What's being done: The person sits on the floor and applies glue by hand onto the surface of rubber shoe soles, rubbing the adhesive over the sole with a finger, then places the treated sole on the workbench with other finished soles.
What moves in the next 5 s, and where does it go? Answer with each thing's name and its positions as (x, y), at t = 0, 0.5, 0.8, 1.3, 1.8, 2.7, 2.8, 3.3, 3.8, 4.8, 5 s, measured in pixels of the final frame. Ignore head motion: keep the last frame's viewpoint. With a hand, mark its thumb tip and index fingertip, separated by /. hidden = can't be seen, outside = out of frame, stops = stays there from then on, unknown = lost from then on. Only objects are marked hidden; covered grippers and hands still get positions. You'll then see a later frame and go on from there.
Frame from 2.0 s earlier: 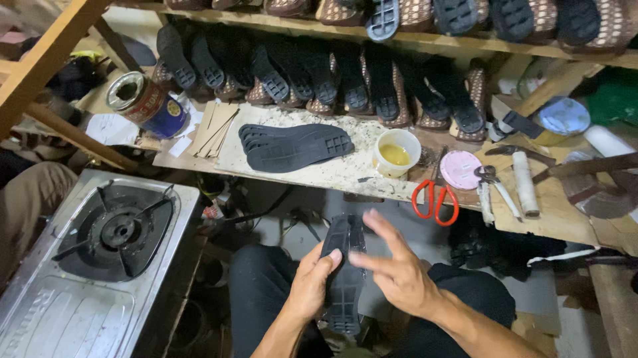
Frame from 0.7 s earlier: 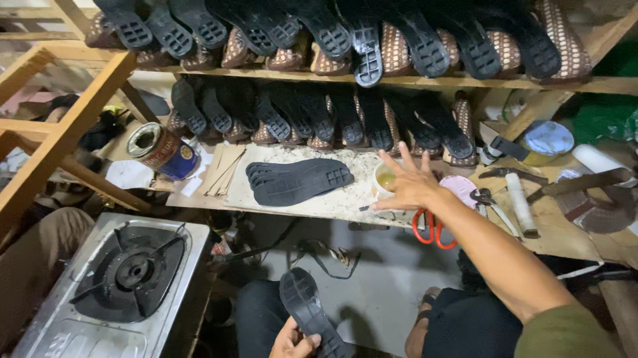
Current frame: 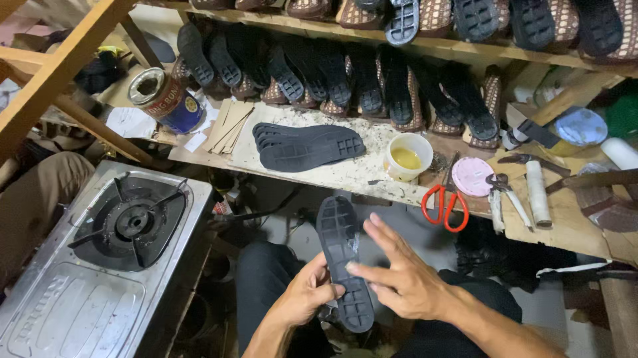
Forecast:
black rubber shoe sole: (345, 263) (347, 261) (347, 262) (342, 253) (330, 246) (329, 228) (336, 225) (322, 222) (384, 291) (344, 280) (347, 282)
left hand: (340, 290)/(350, 252) (342, 294)/(355, 252) (340, 290)/(353, 251) (335, 280)/(349, 243) (328, 267)/(337, 229) (338, 248)/(329, 211) (346, 251)/(338, 212) (354, 268)/(337, 234) (362, 312)/(377, 272) (344, 296)/(351, 263) (347, 296)/(353, 260)
right hand: (374, 284)/(350, 269) (381, 282)/(354, 281) (377, 280)/(354, 262) (378, 279)/(353, 278) (382, 279)/(361, 280) (395, 271)/(380, 254) (394, 267)/(376, 252) (383, 266)/(393, 227) (393, 250)/(385, 206) (409, 169)/(410, 175) (390, 238)/(379, 215)

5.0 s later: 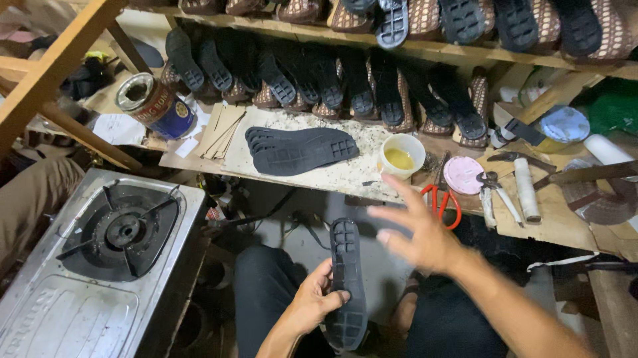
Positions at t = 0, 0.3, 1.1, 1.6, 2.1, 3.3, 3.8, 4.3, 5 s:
black rubber shoe sole: (347, 283) (353, 290) (342, 289) (340, 288) (318, 292) (349, 282) (344, 277) (352, 272) (347, 255)
left hand: (347, 297)/(352, 262) (352, 305)/(361, 269) (345, 298)/(352, 262) (342, 298)/(349, 262) (325, 310)/(319, 272) (349, 308)/(355, 259) (345, 291)/(347, 250) (352, 288)/(352, 242) (347, 272)/(344, 230)
right hand: (388, 238)/(377, 215) (393, 247)/(372, 231) (381, 282)/(351, 278) (381, 268)/(350, 259) (396, 185)/(402, 159) (390, 267)/(361, 258) (386, 280)/(364, 272) (385, 271)/(361, 260) (390, 265)/(368, 257)

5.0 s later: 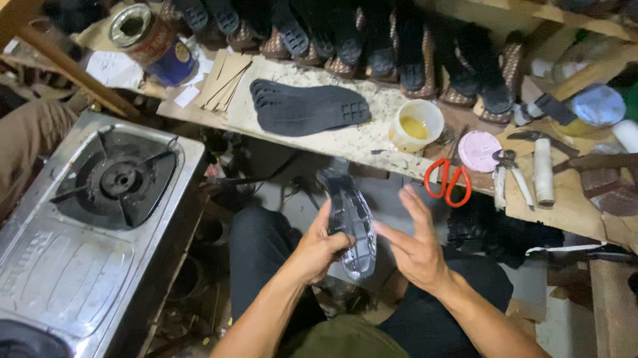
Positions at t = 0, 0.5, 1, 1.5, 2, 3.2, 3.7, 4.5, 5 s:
black rubber shoe sole: (352, 223) (346, 219) (328, 203) (341, 266) (348, 259) (330, 226) (313, 219) (361, 203) hidden
left hand: (350, 241)/(351, 197) (348, 238)/(345, 195) (342, 220)/(327, 182) (317, 229)/(344, 223) (302, 219)/(369, 213) (294, 197)/(343, 193) (279, 193)/(300, 170) (248, 194)/(240, 173) (274, 167)/(269, 153)
right hand: (396, 237)/(375, 228) (386, 250)/(361, 243) (388, 271)/(376, 253) (401, 245)/(401, 189) (404, 235)/(387, 206) (313, 279)/(309, 250) (312, 283)/(330, 237) (367, 213)/(381, 193) (368, 116)/(383, 102)

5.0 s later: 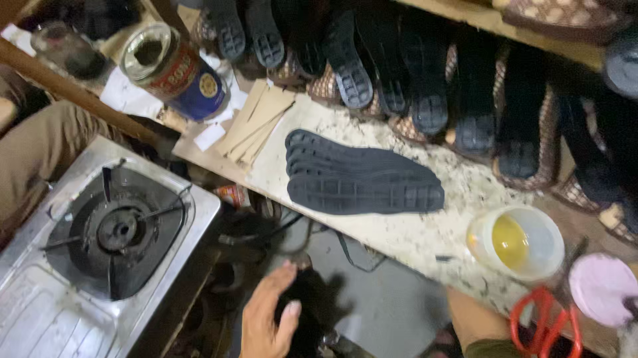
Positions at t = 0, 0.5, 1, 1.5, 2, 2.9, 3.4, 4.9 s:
black rubber shoe sole: (364, 192) (364, 192) (364, 192) (364, 192) (364, 192) (364, 192) (356, 190) outside
left hand: (294, 303)/(291, 274) (299, 291)/(298, 274) (291, 298)/(288, 281) (259, 353)/(256, 324) outside outside outside outside
right hand: (437, 196)/(463, 179) (427, 206)/(449, 192) (404, 200)/(426, 180) outside outside outside (312, 351)/(299, 317) outside/(579, 354)

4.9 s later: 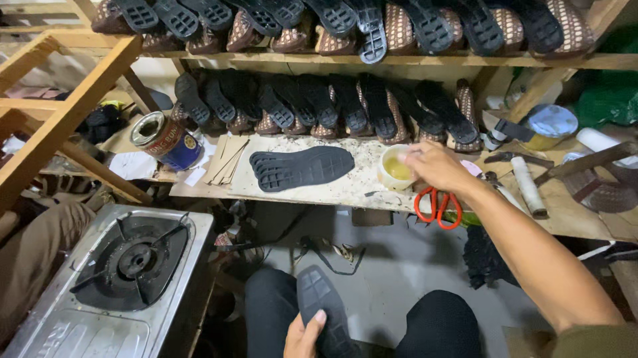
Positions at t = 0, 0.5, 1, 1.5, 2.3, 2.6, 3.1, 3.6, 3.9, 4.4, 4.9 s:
black rubber shoe sole: (325, 313) (343, 327) (348, 335) (346, 302) (354, 315) (329, 314) (329, 325) (344, 313) (345, 319) (333, 317) (346, 306)
left hand: (321, 311)/(326, 291) (334, 313)/(344, 287) (336, 319)/(344, 292) (340, 322)/(340, 290) (338, 327)/(346, 299) (313, 314)/(320, 294) (327, 345)/(333, 316) (346, 338)/(351, 302) (344, 348)/(350, 307) (329, 339)/(335, 307) (329, 325)/(337, 297)
right hand: (403, 156)/(410, 167) (372, 307)/(347, 293) (376, 304)/(346, 301) (363, 312)/(354, 288) (372, 307)/(344, 304) (385, 284)/(366, 283) (377, 192)/(384, 170) (386, 188)/(396, 166) (385, 191)/(388, 172) (376, 195)/(390, 178) (370, 335)/(344, 325)

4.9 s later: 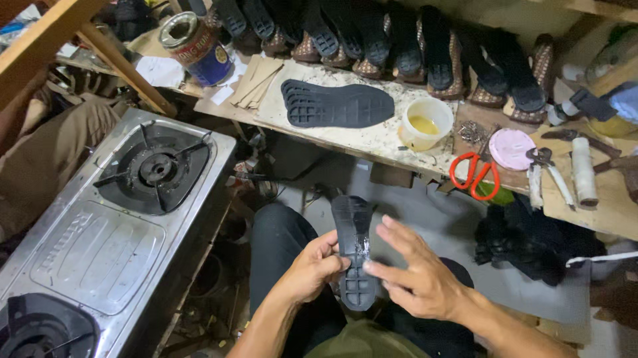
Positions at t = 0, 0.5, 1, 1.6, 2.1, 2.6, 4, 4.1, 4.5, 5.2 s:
black rubber shoe sole: (355, 253) (366, 250) (365, 252) (332, 228) (379, 292) (346, 275) (367, 290) (366, 292) (366, 289) (348, 279)
left hand: (346, 264)/(359, 240) (363, 261)/(375, 237) (359, 257)/(371, 238) (347, 248)/(343, 229) (333, 284)/(363, 267) (349, 298)/(353, 266) (367, 317)/(376, 275) (367, 317)/(375, 270) (366, 314)/(376, 266) (350, 298)/(356, 252)
right hand: (388, 282)/(366, 267) (412, 282)/(390, 278) (402, 268)/(378, 253) (386, 272)/(386, 248) (411, 243)/(410, 194) (408, 148)/(421, 124) (412, 247)/(389, 230) (407, 256)/(383, 239) (401, 269)/(381, 258) (389, 273)/(363, 267)

